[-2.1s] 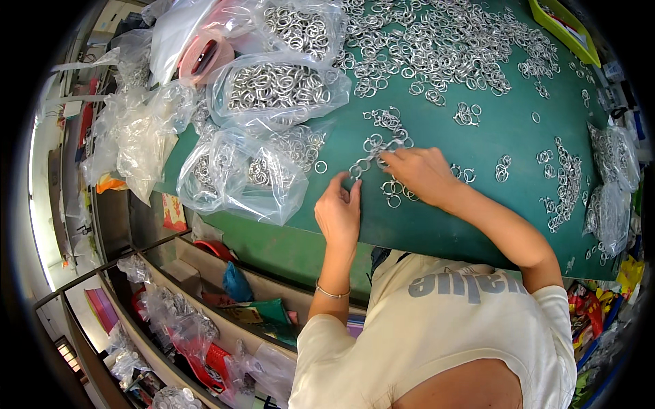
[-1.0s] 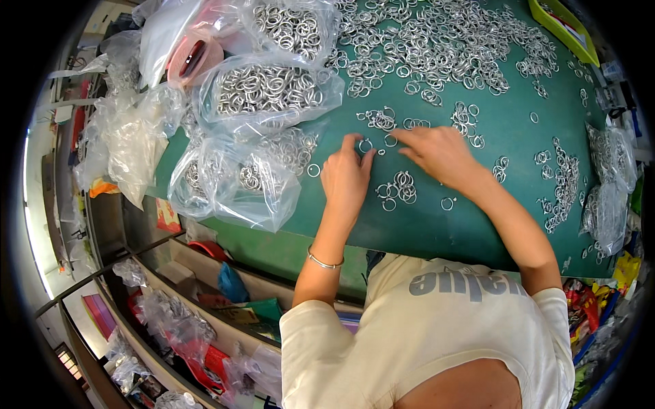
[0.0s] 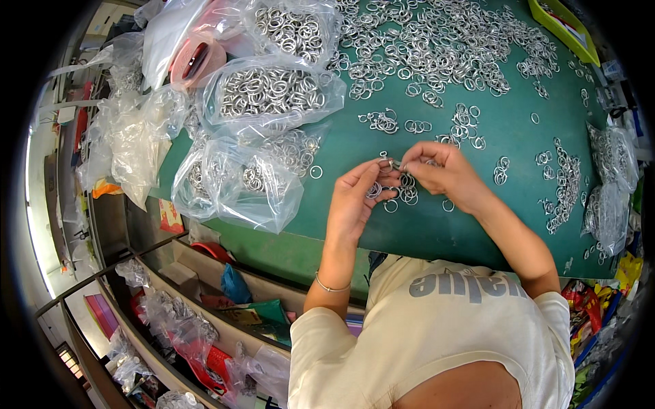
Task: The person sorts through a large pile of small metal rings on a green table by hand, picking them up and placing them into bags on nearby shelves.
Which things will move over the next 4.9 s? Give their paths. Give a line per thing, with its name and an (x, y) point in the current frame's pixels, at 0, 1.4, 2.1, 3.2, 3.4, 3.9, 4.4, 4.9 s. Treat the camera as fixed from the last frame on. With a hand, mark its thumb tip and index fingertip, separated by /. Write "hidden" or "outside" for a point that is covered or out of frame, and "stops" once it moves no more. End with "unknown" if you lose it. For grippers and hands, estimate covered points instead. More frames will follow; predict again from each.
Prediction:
handful of silver rings: (375, 188) hidden (407, 176) (392, 180) (394, 191) (356, 176) (375, 169) (364, 181)
handful of silver ring clasps: (428, 163) (435, 158) (438, 169) (466, 166) (474, 155) (456, 147) (440, 140) hidden
small tangle of silver rings: (382, 122) (385, 126) (385, 129) (385, 129) (385, 129) (385, 129) (407, 148) (441, 137)
left hand: (374, 166)/(388, 161) (375, 136)/(372, 126) (424, 168)/(422, 158) (386, 162)/(394, 176) (387, 178)/(385, 200) (377, 160)/(370, 157) (390, 158)/(385, 153) (383, 163)/(383, 164)
right hand: (408, 168)/(400, 164) (440, 129)/(408, 135) (440, 133)/(409, 148) (471, 146)/(469, 156) (475, 129)/(468, 142) (423, 139)/(424, 128) (420, 145)/(421, 142) (461, 133)/(462, 133)

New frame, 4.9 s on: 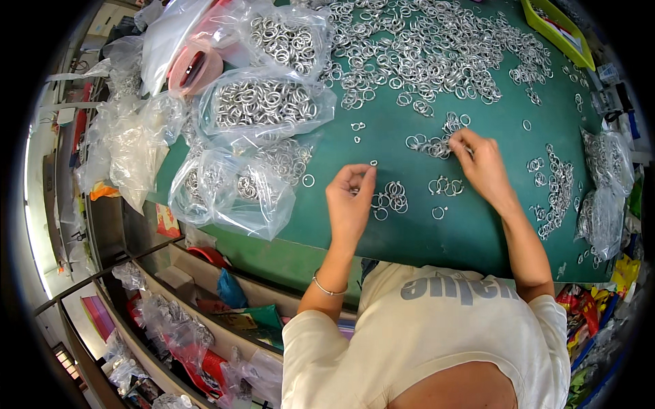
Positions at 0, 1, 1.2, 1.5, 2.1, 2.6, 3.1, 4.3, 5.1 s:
handful of silver rings: (355, 189) (379, 207) (383, 211) (390, 216) (387, 247) (385, 231) (378, 250) hidden hidden
handful of silver ring clasps: hidden hidden hidden hidden hidden (409, 205) (427, 218) hidden hidden
small cluster of silver rings: (390, 199) (379, 212) (379, 213) (374, 230) hidden hidden hidden hidden hidden
left hand: (374, 172)/(374, 173) (386, 215)/(373, 206) (389, 206)/(377, 201) (389, 213)/(389, 202) (374, 221)/(391, 235) (403, 229)/(387, 201) (397, 235)/(395, 221) (418, 206)/(426, 208) (418, 218)/(421, 210)
right hand: (451, 142)/(453, 142) (399, 215)/(395, 195) (399, 209)/(392, 196) (402, 194)/(388, 178) (399, 183)/(393, 176) (410, 197)/(408, 202) (408, 218)/(412, 225) (431, 184)/(432, 186) (428, 202)/(437, 211)

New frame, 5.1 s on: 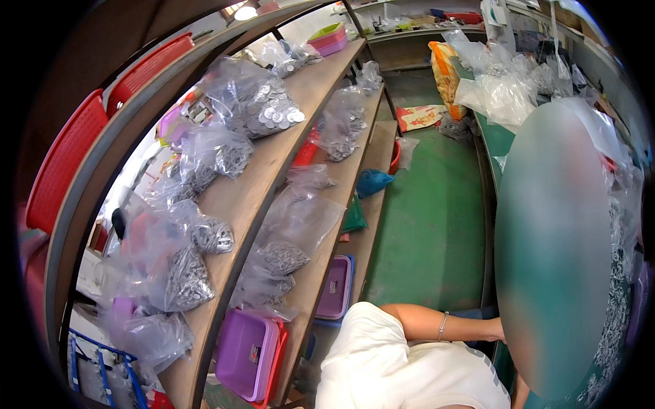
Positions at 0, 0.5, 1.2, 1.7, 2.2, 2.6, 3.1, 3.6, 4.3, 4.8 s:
left hand: (525, 335)/(529, 336) (538, 347)/(540, 342) (531, 360)/(528, 356) (532, 360)/(533, 356) (544, 340)/(538, 344) (542, 337)/(531, 345) (536, 342)/(525, 347) (534, 350)/(548, 341) (539, 344)/(534, 348) (537, 346)/(535, 344)
right hand: (530, 341)/(521, 350) (543, 347)/(534, 352) (534, 370)/(528, 369) (540, 370)/(538, 367) (540, 353)/(539, 352) (537, 351)/(535, 356) (530, 356)/(528, 362) (541, 352)/(528, 357) (530, 349)/(521, 353) (530, 353)/(518, 364)

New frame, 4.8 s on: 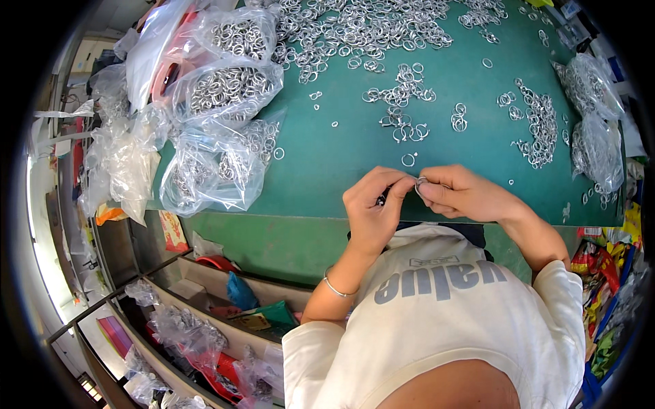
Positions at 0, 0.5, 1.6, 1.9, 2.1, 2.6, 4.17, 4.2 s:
handful of silver rings: (381, 199) (393, 202) (386, 201) (390, 201) (400, 208) hidden (393, 190) (393, 190)
handful of silver ring clasps: hidden hidden (449, 185) (449, 195) (446, 198) (452, 195) (441, 170) (441, 170)
left hand: (409, 175)/(406, 178) (415, 185)/(418, 188) (411, 186)/(416, 184) (414, 185)/(417, 179) (413, 185)/(422, 183) (424, 211)/(420, 199) (383, 156)/(409, 170) (384, 155)/(410, 170)
right hand: (420, 190)/(433, 204) (424, 203)/(439, 201) (431, 185)/(425, 189) (424, 203)/(428, 191) (425, 208)/(435, 199) (432, 207)/(431, 212) (425, 165)/(420, 170) (425, 165)/(421, 170)

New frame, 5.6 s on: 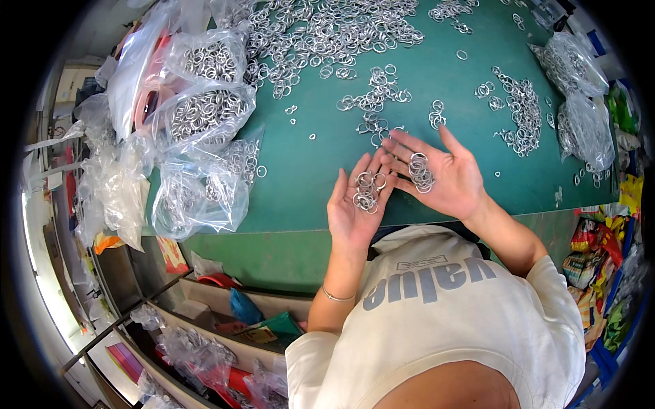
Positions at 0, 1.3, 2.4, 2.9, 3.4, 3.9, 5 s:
handful of silver rings: (367, 191) (273, 247) hidden hidden hidden hidden hidden
handful of silver ring clasps: (421, 172) (525, 96) hidden hidden hidden hidden hidden
pile of silver ring clasps: (522, 115) (522, 115) (526, 101) (489, 118) (472, 111) stops
single silver ring: (462, 55) (462, 55) (462, 55) (462, 55) (455, 77) hidden hidden
loose cluster of silver ring clasps: (384, 87) (384, 87) (389, 88) (386, 123) (349, 130) (325, 152) (325, 152)
left hand: (338, 172)/(367, 153) (245, 232)/(255, 231) (394, 137)/(373, 89) (379, 108)/(385, 99) (333, 125)/(334, 96) (312, 136)/(313, 117) (379, 169)/(375, 154)
right hand: (440, 124)/(392, 132) (529, 106)/(524, 101) (487, 123)/(512, 96) (464, 78)/(471, 60) (453, 67)/(442, 65) (414, 78)/(418, 86) (406, 163)/(399, 146)

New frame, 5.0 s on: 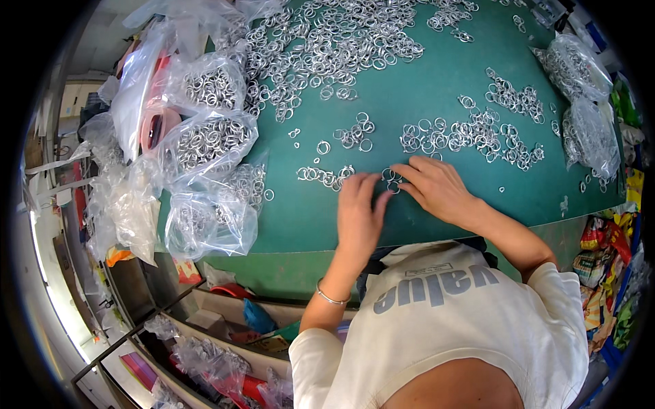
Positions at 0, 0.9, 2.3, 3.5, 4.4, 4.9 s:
pile of silver ring clasps: (471, 137) (471, 137) (517, 139) (491, 126) (475, 132) (475, 132)
left hand: (382, 191)/(377, 177) (424, 180)/(419, 162) (486, 127)/(486, 112) (506, 149)/(509, 133) (200, 96)/(192, 90) (459, 111)/(461, 93)
right hand: (408, 184)/(401, 168) (455, 169)/(450, 170) (536, 135)/(539, 125) (530, 131)/(516, 128) (521, 136)/(510, 125) (488, 107)/(492, 97)

